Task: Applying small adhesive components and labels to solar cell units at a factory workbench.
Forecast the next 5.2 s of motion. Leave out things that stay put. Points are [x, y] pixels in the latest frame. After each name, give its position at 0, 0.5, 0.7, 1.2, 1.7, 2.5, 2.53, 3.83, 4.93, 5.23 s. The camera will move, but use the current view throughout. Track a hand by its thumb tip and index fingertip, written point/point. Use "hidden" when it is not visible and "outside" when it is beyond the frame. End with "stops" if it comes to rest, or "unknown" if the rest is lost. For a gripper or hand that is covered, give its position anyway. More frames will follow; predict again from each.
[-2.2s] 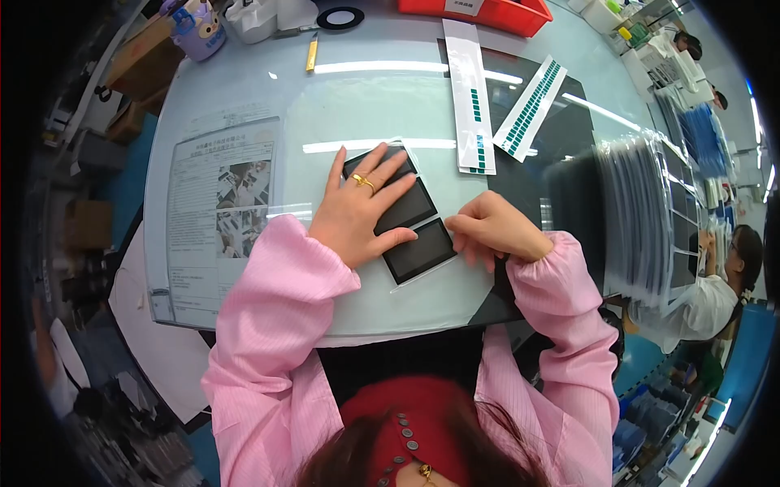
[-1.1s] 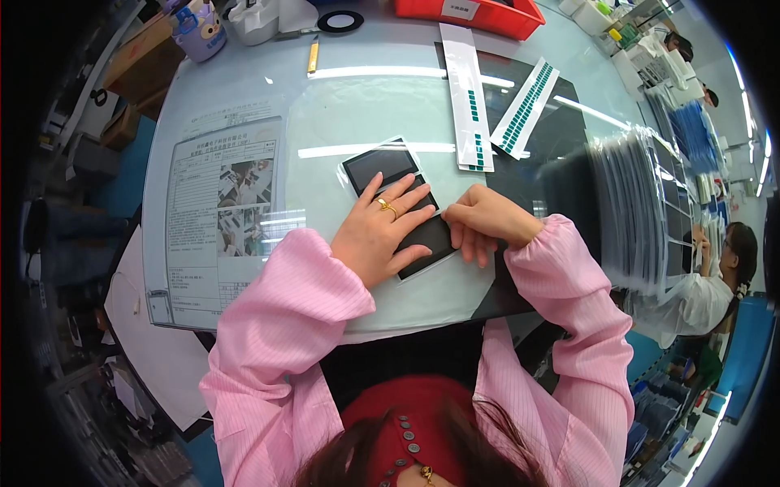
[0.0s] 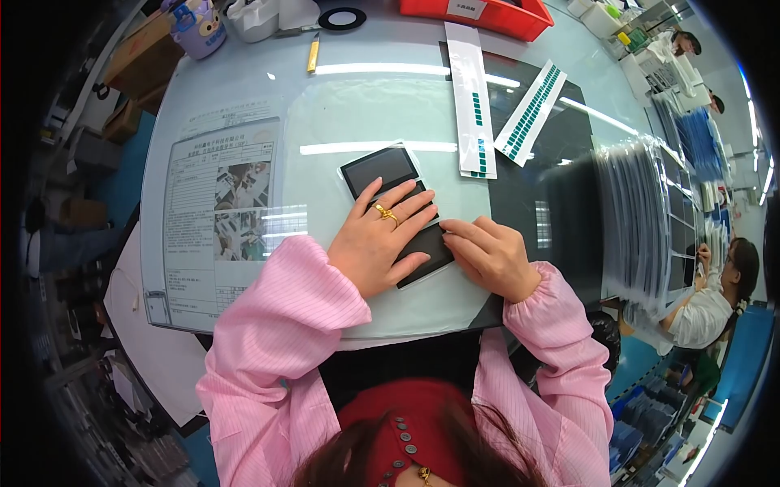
right hand: [458, 247]/[452, 238] [458, 248]/[452, 238] [458, 249]/[452, 240] [464, 237]/[460, 229] [469, 224]/[464, 218] [455, 184]/[452, 179] [456, 184]/[452, 178] [385, 11]/outside outside outside

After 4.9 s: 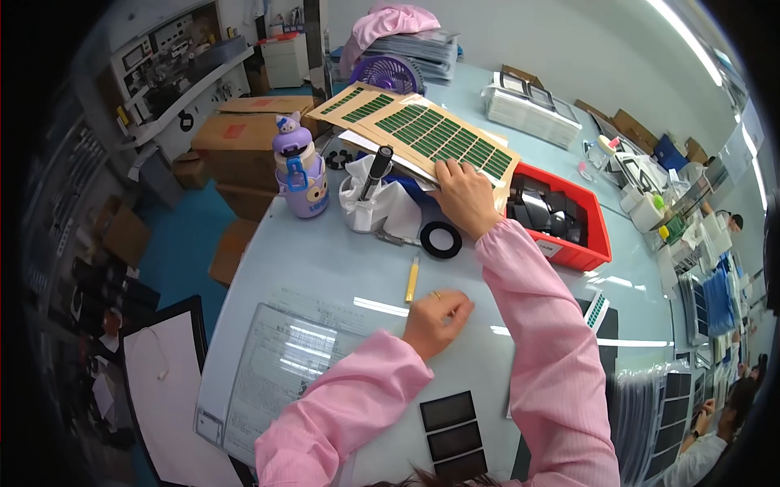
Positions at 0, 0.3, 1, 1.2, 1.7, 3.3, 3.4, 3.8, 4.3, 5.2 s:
left hand: [469, 308]/[468, 309] [428, 185]/[434, 178] [405, 150]/[435, 157] [403, 149]/[436, 158] [399, 145]/[426, 156] [480, 187]/[440, 163] [479, 187]/[440, 162] unknown
right hand: [438, 190]/[446, 170] [442, 178]/[445, 172] [462, 200]/[463, 186] [447, 190]/[449, 184] [451, 179]/[444, 173] [392, 156]/[391, 145] [392, 156]/[391, 145] [390, 156]/[389, 146] [388, 161]/[387, 152] [423, 164]/[423, 156]

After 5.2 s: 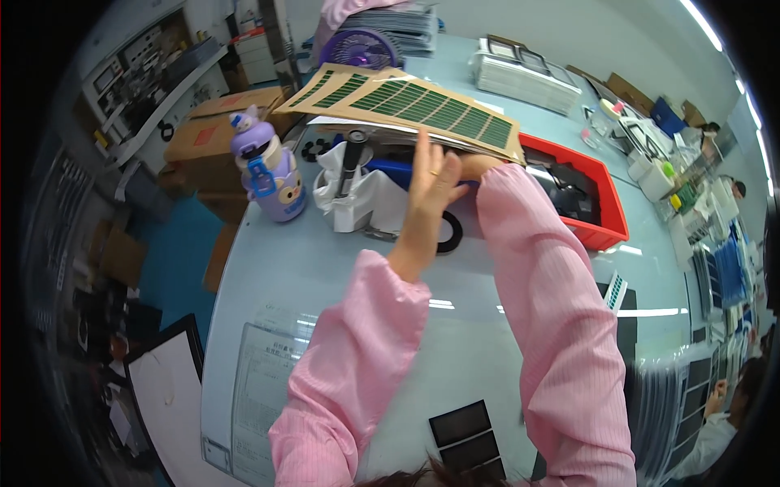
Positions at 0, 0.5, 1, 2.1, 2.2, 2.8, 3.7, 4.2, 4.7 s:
stack of brown sheets with green stickers: [408, 106] [427, 110] [428, 108] [420, 109] [418, 108] [410, 106] [412, 106] [411, 104] [420, 104]
left hand: [445, 154]/[420, 130] [417, 146]/[415, 123] [410, 140]/[414, 121] [407, 137]/[411, 119] [408, 138]/[412, 120] [515, 210]/[475, 148] [498, 245]/[488, 208] [493, 244]/[483, 214] [428, 178]/[427, 161]
right hand: [411, 145]/[410, 136] [458, 161]/[457, 154] [464, 178]/[465, 172] [434, 184]/[435, 180] [435, 182]/[436, 178] [409, 160]/[411, 157] [414, 148]/[414, 147] [419, 146]/[419, 147] [417, 139]/[418, 134]

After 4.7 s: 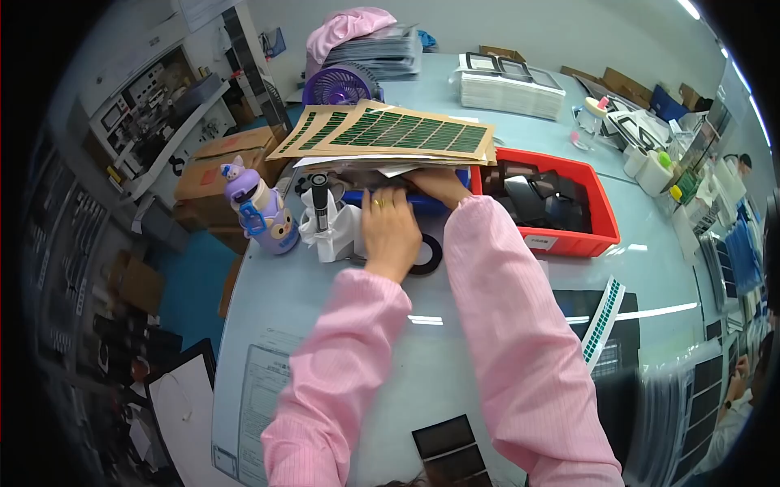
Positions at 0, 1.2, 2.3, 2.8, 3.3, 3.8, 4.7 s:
left hand: [401, 206]/[398, 190] [386, 182]/[375, 186] [385, 170]/[373, 165] [394, 178]/[383, 161] [355, 185]/[361, 170] [356, 177]/[363, 177] [366, 179]/[366, 177]
right hand: [392, 168]/[395, 163] [409, 159]/[406, 151] [396, 182]/[398, 165] [412, 176]/[413, 164] [408, 170]/[411, 159] [414, 162]/[414, 158] [414, 157]/[415, 154]

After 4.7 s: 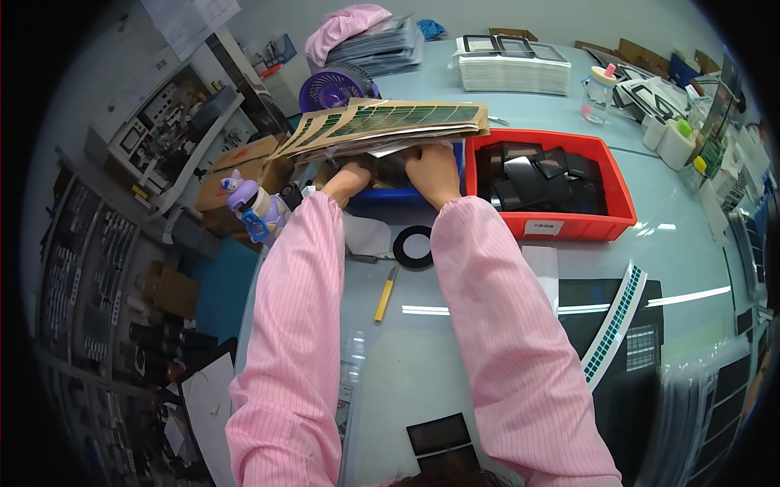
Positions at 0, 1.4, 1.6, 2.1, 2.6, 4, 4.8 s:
white-handled knife: hidden hidden hidden hidden hidden [350, 248] [348, 289]
left hand: [376, 175]/[377, 173] [383, 180]/[381, 168] [389, 187]/[383, 172] [404, 187]/[394, 185] [402, 186]/[394, 188] [321, 249]/[323, 263] [348, 290]/[349, 306]

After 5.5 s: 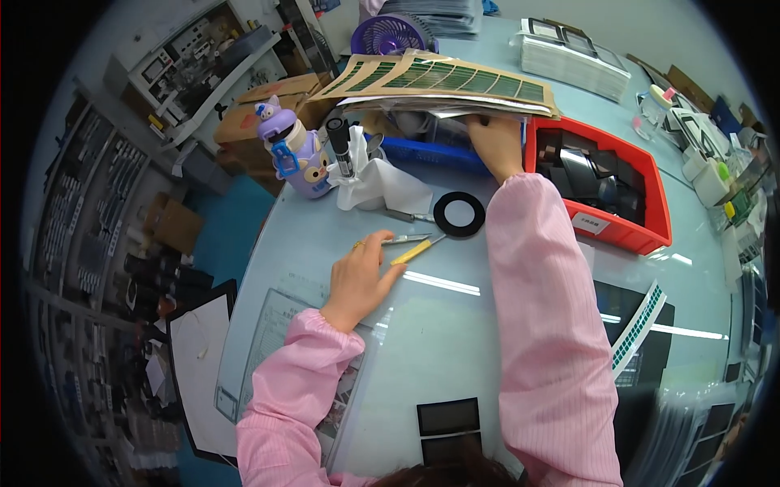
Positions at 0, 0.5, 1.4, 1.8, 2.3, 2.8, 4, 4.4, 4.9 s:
stack of brown sheets with green stickers: [439, 80] [445, 82] [460, 81] [451, 79] [443, 80] [436, 73] [448, 80] [481, 98] [448, 78]
left hand: [402, 268]/[390, 238] [412, 145]/[414, 141] [390, 118]/[385, 111] [380, 109]/[383, 107] [414, 145]/[419, 144] [395, 124]/[393, 120] [439, 129]/[429, 108] [419, 109]/[412, 96] [420, 103]/[410, 86]

